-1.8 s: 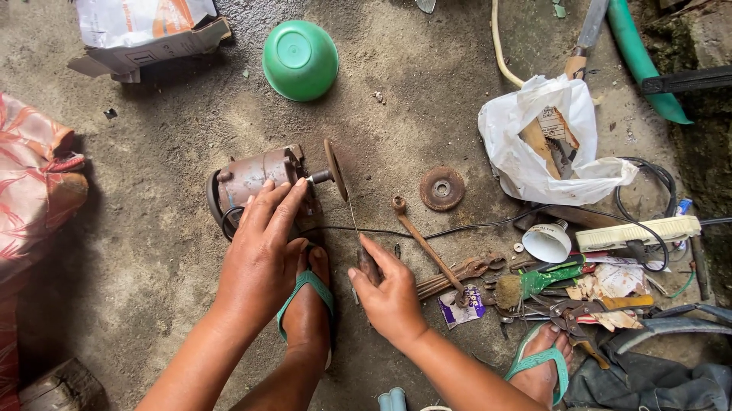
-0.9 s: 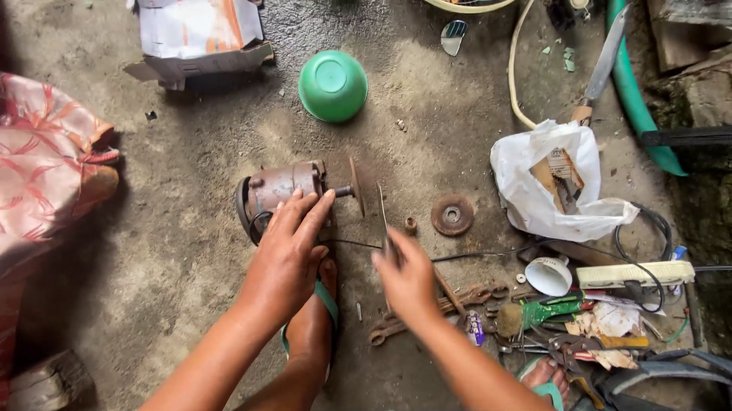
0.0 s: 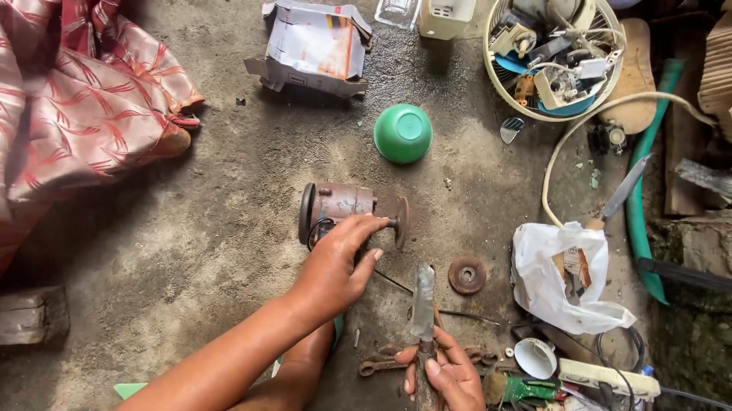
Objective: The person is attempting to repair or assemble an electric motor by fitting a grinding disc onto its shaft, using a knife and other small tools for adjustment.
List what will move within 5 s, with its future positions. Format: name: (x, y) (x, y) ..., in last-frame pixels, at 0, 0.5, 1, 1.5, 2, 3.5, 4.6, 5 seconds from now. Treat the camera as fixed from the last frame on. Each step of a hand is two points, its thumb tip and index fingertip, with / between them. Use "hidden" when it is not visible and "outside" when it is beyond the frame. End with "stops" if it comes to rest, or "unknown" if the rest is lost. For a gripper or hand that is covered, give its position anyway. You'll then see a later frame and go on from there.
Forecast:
short knife with dark wooden handle: (424, 333) (411, 284) (412, 290) (413, 289) (414, 287) (409, 263) (421, 332) (431, 292)
left hand: (376, 255)/(385, 222) (387, 251)/(399, 237) (385, 247)/(397, 233) (384, 247)/(395, 224) (385, 245)/(400, 230) (380, 259)/(391, 229) (380, 247)/(391, 225) (309, 138)/(303, 94)
right hand: (433, 362)/(427, 327) (405, 333)/(412, 297) (406, 328)/(408, 296) (409, 326)/(408, 295) (409, 324)/(409, 294) (398, 283)/(414, 253) (414, 363)/(423, 328) (432, 285)/(436, 258)

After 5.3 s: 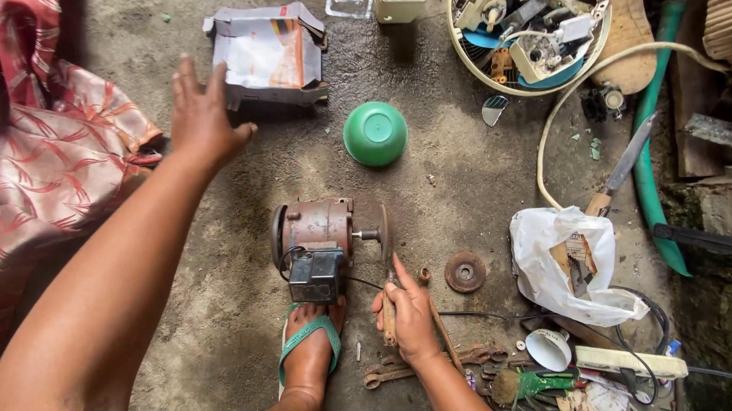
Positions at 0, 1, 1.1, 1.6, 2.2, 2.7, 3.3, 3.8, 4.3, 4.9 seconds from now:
short knife with dark wooden handle: (389, 280) (463, 289) (474, 250) (381, 186) (329, 131) (306, 120) (307, 128) (312, 127) (330, 136) (376, 147)
torn white and orange cardboard box: (268, 57) (277, 55) (285, 61) (292, 77) (288, 78) (293, 76) (288, 78) (293, 75) (296, 78) (312, 88)
left hand: (247, 128)/(218, 59) (246, 99)/(237, 97) (251, 100)/(245, 96) (292, 113)/(290, 108) (284, 115)/(285, 110) (279, 121)/(277, 116) (277, 121)/(277, 118) (282, 122)/(283, 119) (278, 122)/(279, 119) (298, 104)/(287, 107)
right hand: (392, 288)/(393, 252) (462, 315)/(479, 273) (461, 294)/(475, 251) (397, 216)/(388, 177) (358, 166)/(339, 128) (333, 155)/(310, 115) (341, 159)/(315, 125) (342, 161)/(320, 126) (356, 168)/(339, 132) (394, 180)/(384, 142)

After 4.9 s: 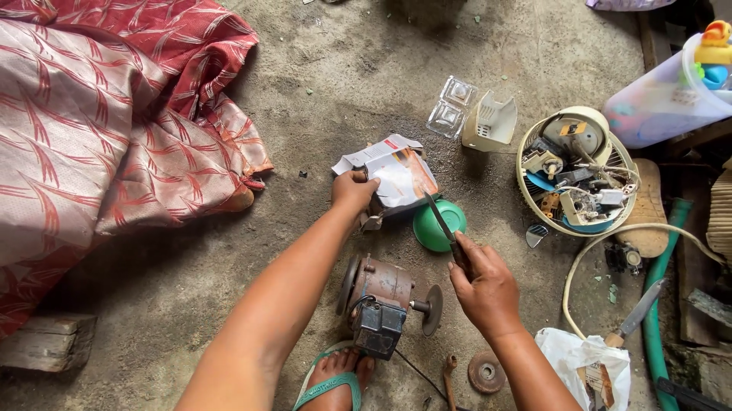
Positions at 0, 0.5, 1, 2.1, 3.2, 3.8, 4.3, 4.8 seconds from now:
short knife with dark wooden handle: (448, 236) (459, 234) (440, 215) (458, 221) (478, 246) (452, 223) (441, 221) (440, 221)
torn white and orange cardboard box: (388, 177) (391, 167) (425, 194) (436, 200) (428, 195) (436, 207) (425, 211) (422, 202)
left hand: (378, 184)/(366, 183) (391, 190)/(393, 191) (409, 194)/(410, 189) (417, 197)/(420, 196) (410, 192)/(413, 190) (416, 208)/(419, 205) (420, 216)/(417, 209) (416, 202)/(416, 200)
right hand: (454, 266)/(456, 234) (461, 267)/(467, 233) (435, 230)/(440, 195) (456, 240)/(465, 209) (475, 270)/(489, 245) (443, 238)/(455, 207) (439, 241)/(449, 209) (439, 243)/(447, 210)

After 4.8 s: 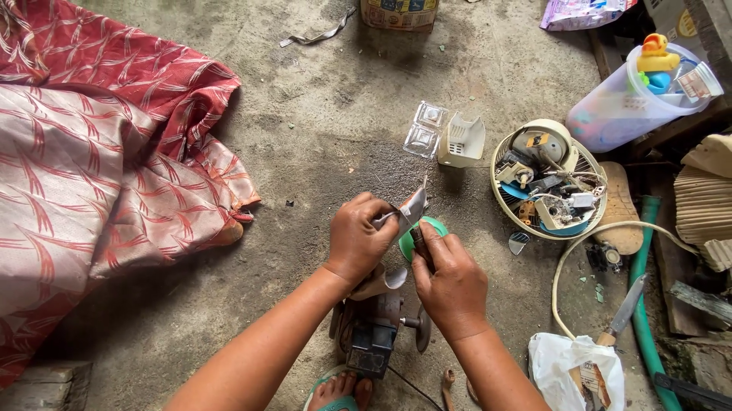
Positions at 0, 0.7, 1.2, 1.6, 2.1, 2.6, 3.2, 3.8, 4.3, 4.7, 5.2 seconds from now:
short knife with dark wooden handle: (416, 235) (415, 230) (420, 238) (476, 299) (430, 376) (428, 384) (427, 402) outside outside outside outside
torn white and orange cardboard box: (398, 219) (404, 216) (386, 204) (371, 187) (337, 215) (304, 250) (308, 260) (310, 259) (305, 263) stops
left hand: (393, 219)/(392, 218) (391, 220)/(389, 216) (375, 207)/(375, 203) (363, 196)/(358, 193) (315, 211)/(311, 211) (283, 260)/(276, 258) (291, 268)/(285, 267) (290, 268)/(284, 267) (288, 269)/(281, 269) (284, 265)/(278, 264) (285, 271)/(279, 268)
right hand: (418, 256)/(421, 224) (415, 247)/(419, 216) (420, 267)/(426, 238) (467, 338)/(477, 304) (415, 407)/(426, 393) outside/(423, 396) outside/(419, 410) outside outside outside outside

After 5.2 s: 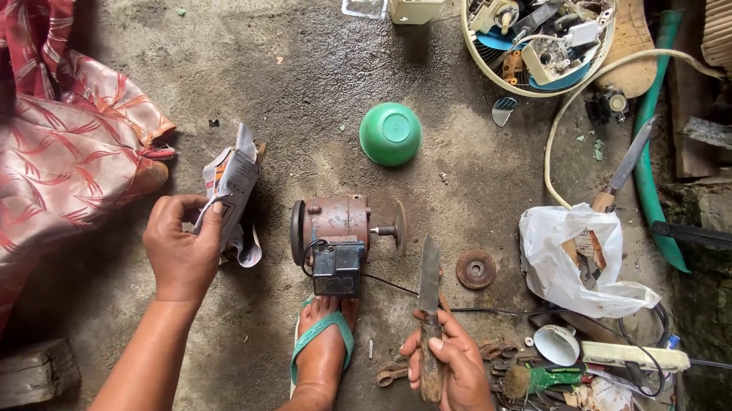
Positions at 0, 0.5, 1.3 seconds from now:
short knife with dark wooden handle: (429, 317) (385, 298) (377, 290)
torn white and orange cardboard box: (232, 194) (249, 212) (249, 212)
left hand: (215, 209)/(205, 209) (321, 260)/(334, 237) (324, 266)/(339, 241)
right hand: (433, 340)/(417, 312) (386, 335)/(397, 300) (388, 323)/(391, 294)

